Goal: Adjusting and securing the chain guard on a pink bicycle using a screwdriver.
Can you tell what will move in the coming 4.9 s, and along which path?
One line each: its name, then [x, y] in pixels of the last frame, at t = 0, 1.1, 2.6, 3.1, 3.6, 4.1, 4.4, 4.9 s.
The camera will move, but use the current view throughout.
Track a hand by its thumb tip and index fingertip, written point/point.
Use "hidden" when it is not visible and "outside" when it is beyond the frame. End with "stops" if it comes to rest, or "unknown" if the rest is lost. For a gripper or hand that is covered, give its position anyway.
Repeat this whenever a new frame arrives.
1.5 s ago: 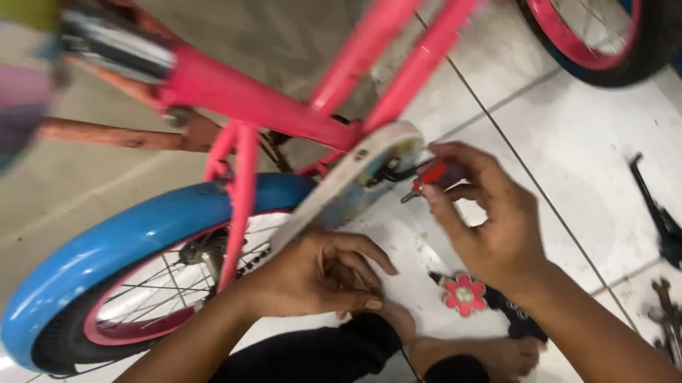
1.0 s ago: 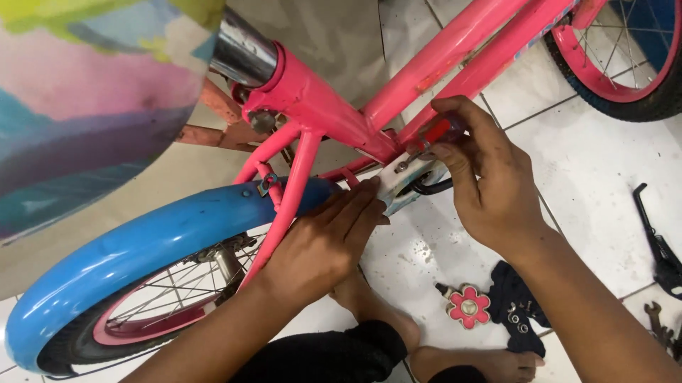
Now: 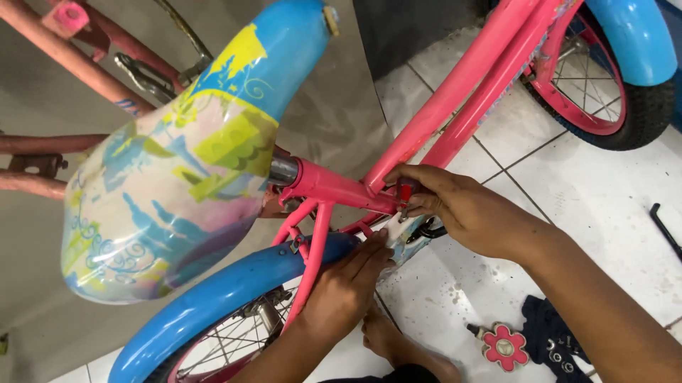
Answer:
red-handled stubby screwdriver: [404, 194] [404, 189] [404, 199] [412, 208] [421, 216] [419, 206] hidden hidden
white chain guard with cartoon print: [396, 240] [397, 240] [399, 242] [393, 272] [399, 268] [406, 235] [403, 238] [400, 237]
left hand: [368, 268]/[388, 252] [367, 261]/[387, 252] [376, 261]/[394, 248] [393, 259]/[397, 251] [396, 254]/[395, 249] [382, 270]/[392, 269] [365, 286]/[386, 282] [405, 274]/[386, 266]
right hand: [428, 199]/[391, 171] [415, 193]/[388, 173] [410, 202]/[387, 184] [418, 222]/[405, 187] [414, 220]/[401, 191] [428, 219]/[417, 193] [472, 213]/[408, 217] [399, 217]/[394, 205]

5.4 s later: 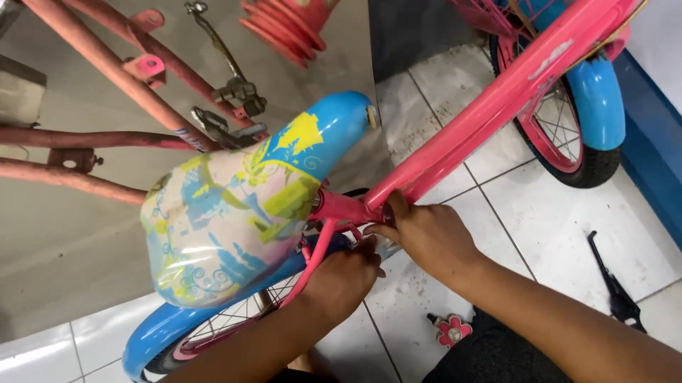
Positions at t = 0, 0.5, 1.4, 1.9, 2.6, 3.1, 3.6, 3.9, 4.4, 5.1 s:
left hand: [379, 274]/[366, 269] [365, 278]/[370, 272] [375, 276]/[368, 271] [371, 278]/[369, 273] [366, 278]/[369, 274] [368, 276]/[367, 262] [375, 275]/[363, 274] [376, 277]/[367, 273] [355, 272]/[368, 268] [375, 276]/[367, 275]
right hand: [371, 235]/[393, 199] [403, 234]/[397, 223] [402, 230]/[399, 229] [410, 227]/[386, 216] [403, 233]/[375, 206] [375, 235]/[394, 208] [365, 226]/[404, 203] [385, 226]/[396, 213] [394, 228]/[398, 215] [378, 234]/[378, 215]

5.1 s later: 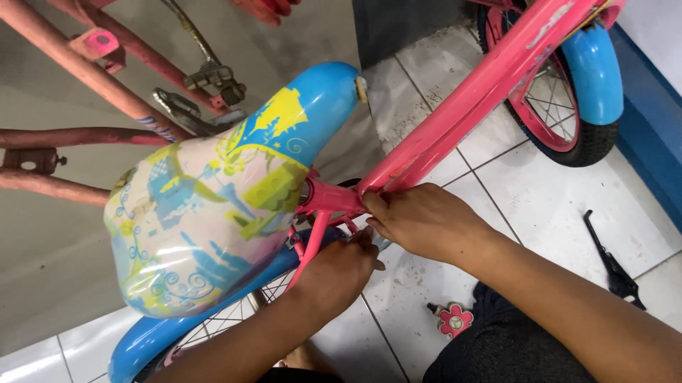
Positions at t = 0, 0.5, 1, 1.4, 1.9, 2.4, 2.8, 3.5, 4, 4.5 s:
red-handled stubby screwdriver: hidden hidden [410, 210] [417, 204] [420, 214] [443, 262] [423, 286] [432, 280] [434, 286] [421, 268]
white chain guard with cartoon print: [378, 239] [380, 236] [383, 232] [383, 229] [379, 236] [388, 232] [378, 236] [357, 259] [391, 241] [390, 237]
left hand: [373, 267]/[365, 267] [372, 266]/[364, 262] [359, 262]/[368, 257] [389, 247]/[379, 249] [386, 227]/[385, 231] [389, 272]/[372, 258] [400, 281]/[403, 274] [418, 299]/[413, 280] [396, 273]/[413, 241] [401, 269]/[403, 257]
right hand: [375, 223]/[374, 203] [380, 223]/[395, 188] [400, 217]/[404, 207] [411, 210]/[412, 202] [416, 218]/[416, 212] [433, 268]/[428, 257] [406, 281]/[405, 299] [419, 265]/[413, 268] [425, 274]/[417, 267] [415, 254]/[405, 248]

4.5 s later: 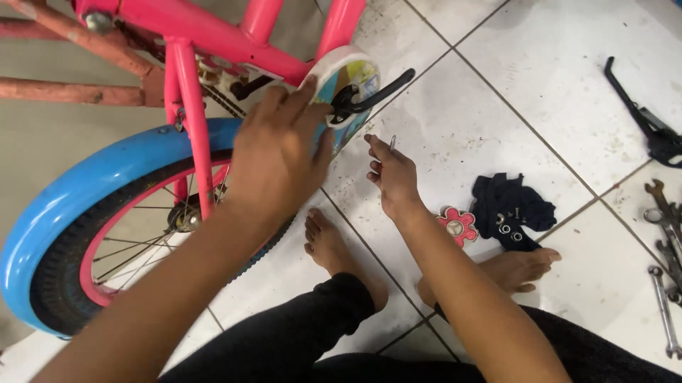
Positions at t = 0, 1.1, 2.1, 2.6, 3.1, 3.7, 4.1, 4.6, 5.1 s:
red-handled stubby screwdriver: [388, 155] [379, 138] [376, 142] [375, 142] [377, 139] [384, 140] [393, 143] stops
white chain guard with cartoon print: [330, 112] [285, 189] [294, 182] [293, 176] [294, 164] [291, 158] [291, 164] [292, 171] [291, 170]
left hand: [328, 127]/[326, 109] [334, 171]/[350, 157] [338, 153]/[351, 143] [339, 144]/[348, 134] [337, 133]/[353, 132] [352, 130]/[360, 150] [356, 146]/[351, 131] [327, 151]/[342, 140] [329, 149]/[344, 145]
right hand: [374, 137]/[366, 138] [362, 122]/[357, 129] [363, 118]/[356, 129] [363, 119]/[357, 131] [362, 116]/[359, 128] [373, 118]/[367, 130] [382, 119]/[375, 126] [376, 126]/[372, 132] [378, 125]/[373, 133]

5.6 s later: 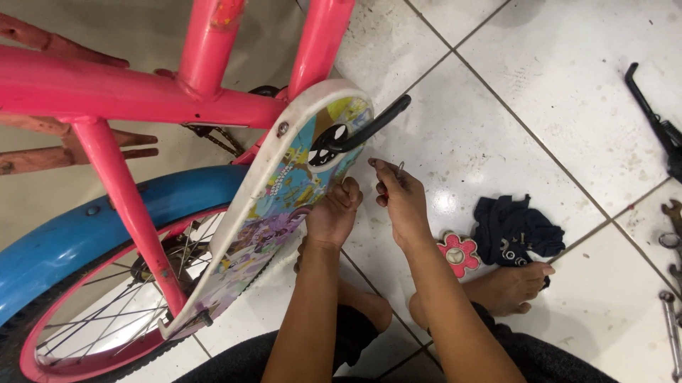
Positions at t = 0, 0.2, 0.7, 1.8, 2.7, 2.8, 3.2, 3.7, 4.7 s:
red-handled stubby screwdriver: [395, 178] [396, 178] [397, 178] [395, 177] [374, 177] [371, 176] [364, 172] [360, 170] [373, 169]
left hand: [329, 182]/[341, 185] [330, 178]/[336, 190] [312, 173]/[334, 185] [332, 177]/[357, 165] [295, 168]/[317, 165] [293, 168]/[316, 164] [293, 169]/[318, 165] [293, 168]/[318, 161] [295, 170]/[324, 158]
right hand: [377, 163]/[371, 165] [377, 162]/[372, 164] [377, 164]/[371, 165] [378, 159]/[371, 161] [350, 161]/[344, 168] [348, 161]/[344, 168] [342, 166]/[337, 174] [337, 162]/[335, 175] [350, 161]/[343, 163]

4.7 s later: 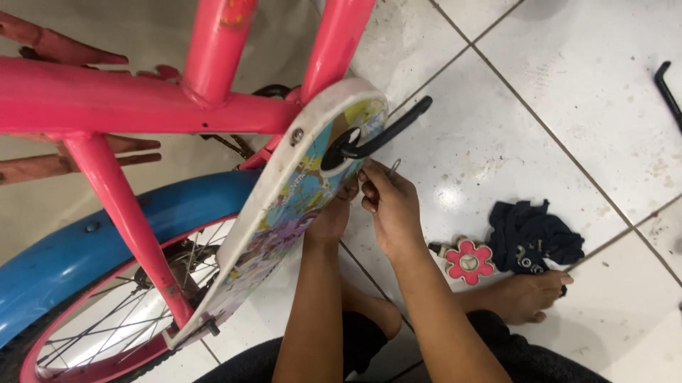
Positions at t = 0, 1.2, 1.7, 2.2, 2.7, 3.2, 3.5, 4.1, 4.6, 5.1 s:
red-handled stubby screwdriver: [390, 173] [383, 176] [393, 186] [392, 181] [390, 178] [395, 181] [383, 183] [384, 179] [383, 188] [382, 181]
left hand: [306, 171]/[337, 159] [319, 179]/[346, 180] [310, 179]/[343, 169] [357, 187]/[367, 191] [344, 182]/[352, 203] [354, 185]/[361, 183] [349, 186]/[358, 181] [367, 163]/[366, 165] [365, 158]/[363, 158] [358, 159]/[360, 155]

